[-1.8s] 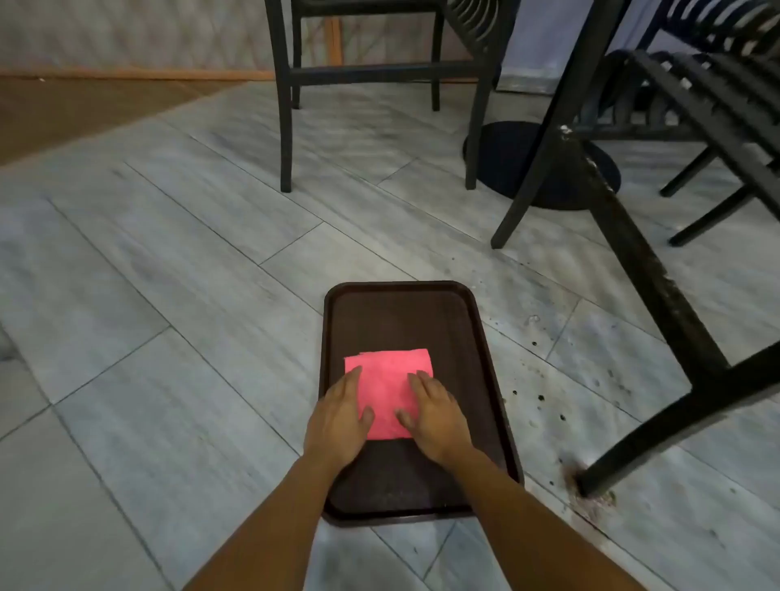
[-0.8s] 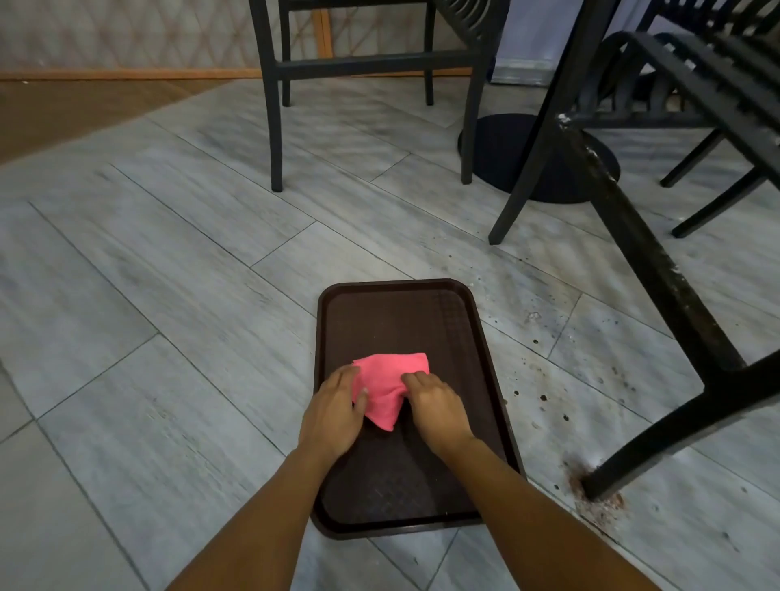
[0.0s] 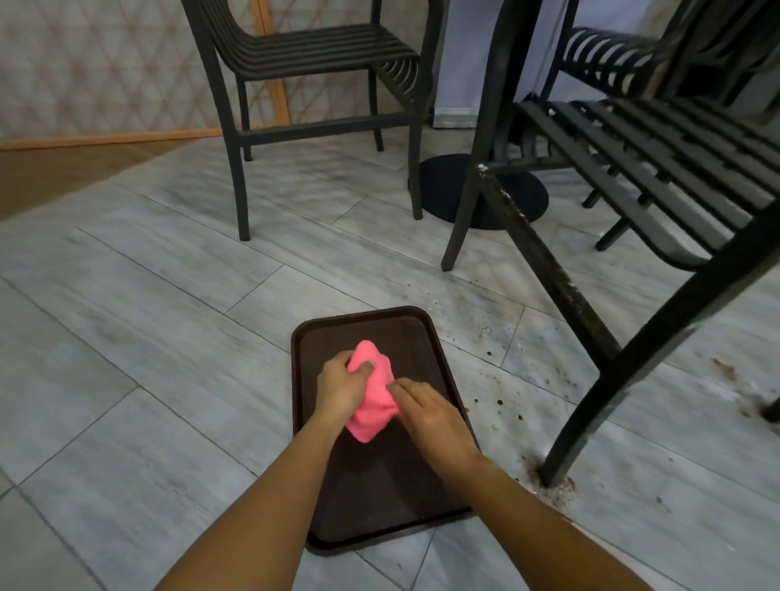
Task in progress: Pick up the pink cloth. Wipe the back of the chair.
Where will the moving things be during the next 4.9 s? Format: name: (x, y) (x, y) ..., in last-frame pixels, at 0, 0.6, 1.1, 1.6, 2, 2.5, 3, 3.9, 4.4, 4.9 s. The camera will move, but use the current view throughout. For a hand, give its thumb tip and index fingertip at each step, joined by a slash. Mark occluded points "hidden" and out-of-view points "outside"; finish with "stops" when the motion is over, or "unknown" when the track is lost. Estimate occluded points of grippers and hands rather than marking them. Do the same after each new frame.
pink cloth: (373, 391) (523, 332) outside outside outside outside outside outside outside outside
left hand: (366, 363)/(362, 355) (552, 309)/(542, 298) outside outside unknown
right hand: (397, 420)/(391, 387) (497, 363)/(537, 298) (756, 325)/outside outside unknown

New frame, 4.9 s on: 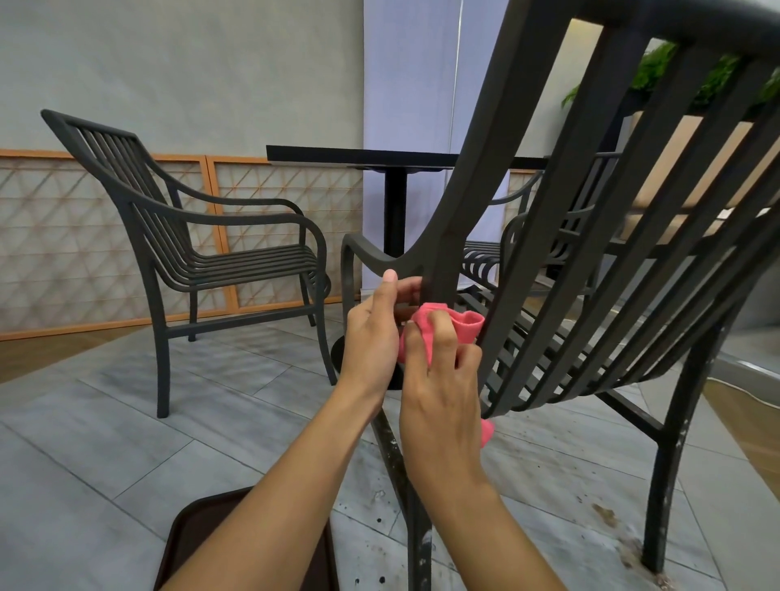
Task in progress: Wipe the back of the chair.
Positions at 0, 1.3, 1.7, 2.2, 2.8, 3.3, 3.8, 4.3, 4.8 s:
pink cloth: (441, 329) (429, 373) (427, 394) (435, 425) (426, 382) (424, 412) (420, 432) (429, 431) (428, 463)
left hand: (388, 269)/(432, 282) (435, 306)/(434, 301) (436, 307)/(433, 302) (436, 330)/(433, 317) (436, 329)/(429, 328) (432, 331)/(429, 327) (429, 363)/(423, 350) (428, 387)/(420, 376) (432, 389)/(422, 378)
right hand: (404, 384)/(419, 328) (443, 369)/(441, 325) (435, 400)/(436, 355) (440, 442)/(433, 388) (432, 407)/(416, 366) (431, 443)/(414, 400) (409, 471)/(393, 420) (449, 422)/(449, 372) (449, 458)/(443, 414)

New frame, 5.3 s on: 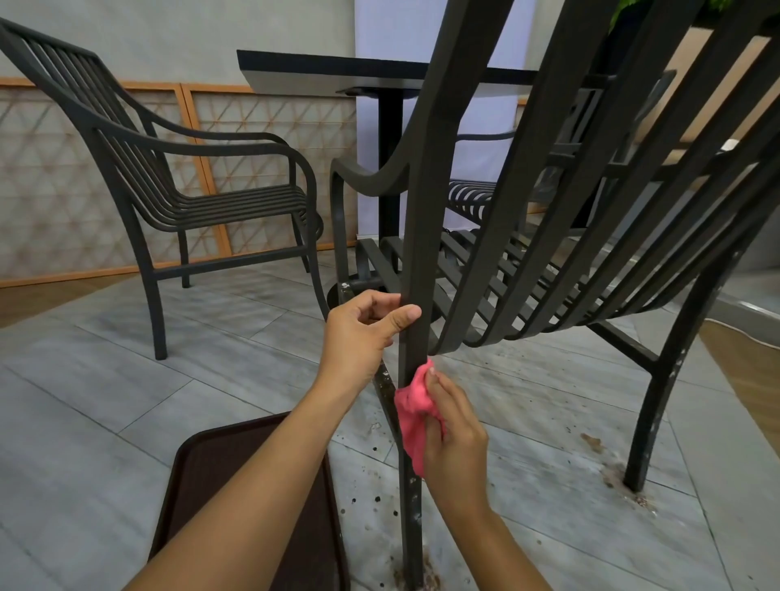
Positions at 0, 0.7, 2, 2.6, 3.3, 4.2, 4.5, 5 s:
pink cloth: (414, 412) (420, 380) (435, 435) (415, 416) (414, 463) (409, 459) (408, 466) (409, 498)
left hand: (418, 306)/(409, 300) (424, 333)/(417, 325) (417, 364)/(412, 350) (414, 369)/(409, 357) (412, 368)/(408, 356) (415, 408)/(405, 391) stops
right hand: (434, 405)/(429, 368) (399, 414)/(399, 372) (440, 440)/(429, 406) (426, 412)/(416, 385) (424, 462)/(412, 436) (416, 453)/(430, 420) (417, 459)/(425, 433) (415, 495)/(422, 462)

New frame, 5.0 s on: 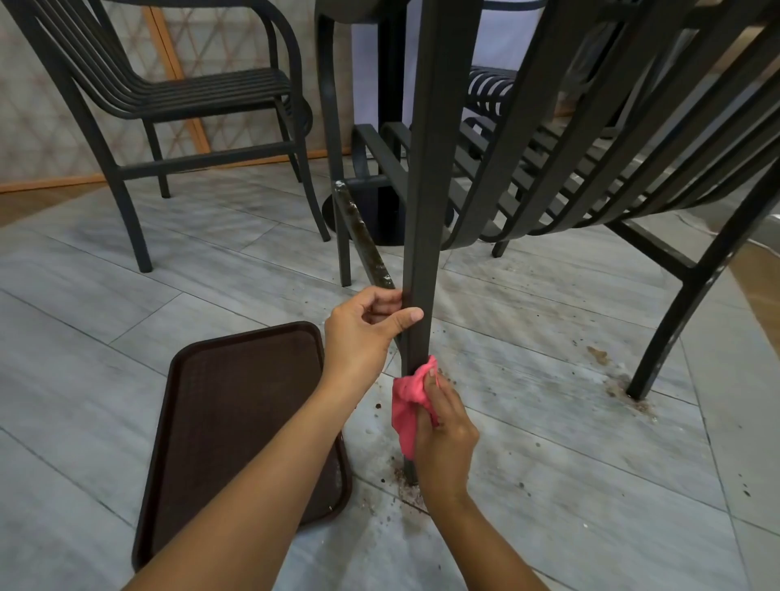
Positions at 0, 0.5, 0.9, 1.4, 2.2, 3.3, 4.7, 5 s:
pink cloth: (412, 403) (412, 410) (406, 395) (404, 414) (413, 434) (412, 433) (412, 417) (411, 424)
left hand: (422, 309)/(410, 292) (396, 335)/(381, 327) (408, 349)/(410, 358) (415, 362)/(407, 360) (416, 361)/(408, 359) (416, 375)/(411, 367) stops
right hand: (418, 401)/(426, 369) (422, 396)/(434, 357) (405, 374)/(431, 350) (405, 388)/(421, 376) (420, 414)/(418, 394) (427, 417)/(424, 399) (413, 449)/(400, 407) (408, 461)/(401, 414)

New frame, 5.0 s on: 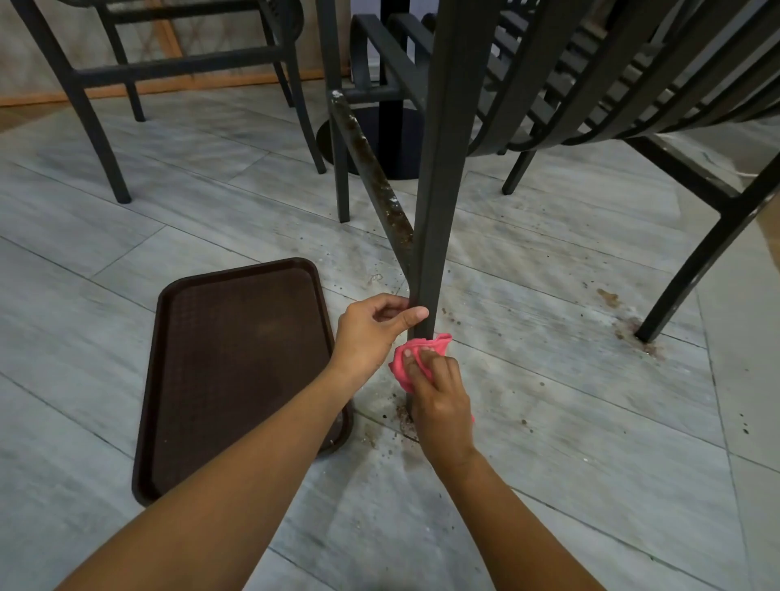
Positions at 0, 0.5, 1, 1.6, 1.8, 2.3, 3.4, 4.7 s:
pink cloth: (417, 361) (418, 373) (431, 390) (453, 386) (452, 392) (450, 408) (421, 411) (412, 430)
left hand: (425, 309)/(415, 304) (425, 319)/(416, 308) (422, 328)/(411, 318) (422, 330)/(412, 319) (424, 343)/(415, 328) (424, 349)/(413, 338) (424, 360)/(420, 345) (421, 367)/(412, 353)
right hand: (412, 398)/(407, 350) (413, 409)/(406, 371) (436, 418)/(414, 396) (408, 398)/(405, 373) (407, 401)/(403, 382) (411, 423)/(405, 406) (431, 380)/(422, 356) (423, 388)/(422, 378)

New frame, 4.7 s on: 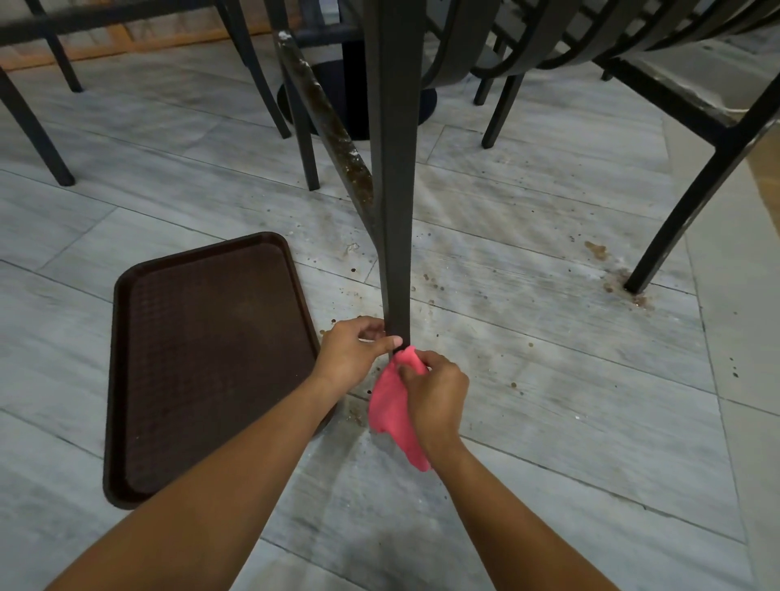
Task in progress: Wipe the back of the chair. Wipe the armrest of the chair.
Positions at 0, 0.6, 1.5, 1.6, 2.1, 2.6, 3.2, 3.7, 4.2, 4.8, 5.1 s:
pink cloth: (396, 405) (398, 424) (398, 410) (397, 409) (402, 424) (404, 424) (374, 364) (296, 300) (212, 265) (143, 147) (180, 112)
left hand: (401, 339)/(391, 325) (401, 337)/(390, 326) (393, 334)/(383, 323) (395, 334)/(385, 321) (396, 334)/(385, 325) (392, 338)/(383, 320) (342, 332)/(357, 321) (316, 337)/(314, 285) (231, 273)/(230, 281) (143, 128)/(139, 133) (174, 89)/(179, 96)
right hand: (405, 360)/(403, 350) (416, 375)/(405, 386) (410, 359)/(401, 367) (409, 359)/(400, 367) (412, 378)/(406, 384) (412, 374)/(405, 385) (375, 308)/(384, 285) (269, 278)/(286, 236) (197, 229)/(202, 187) (140, 62)/(162, 46) (211, 73)/(229, 46)

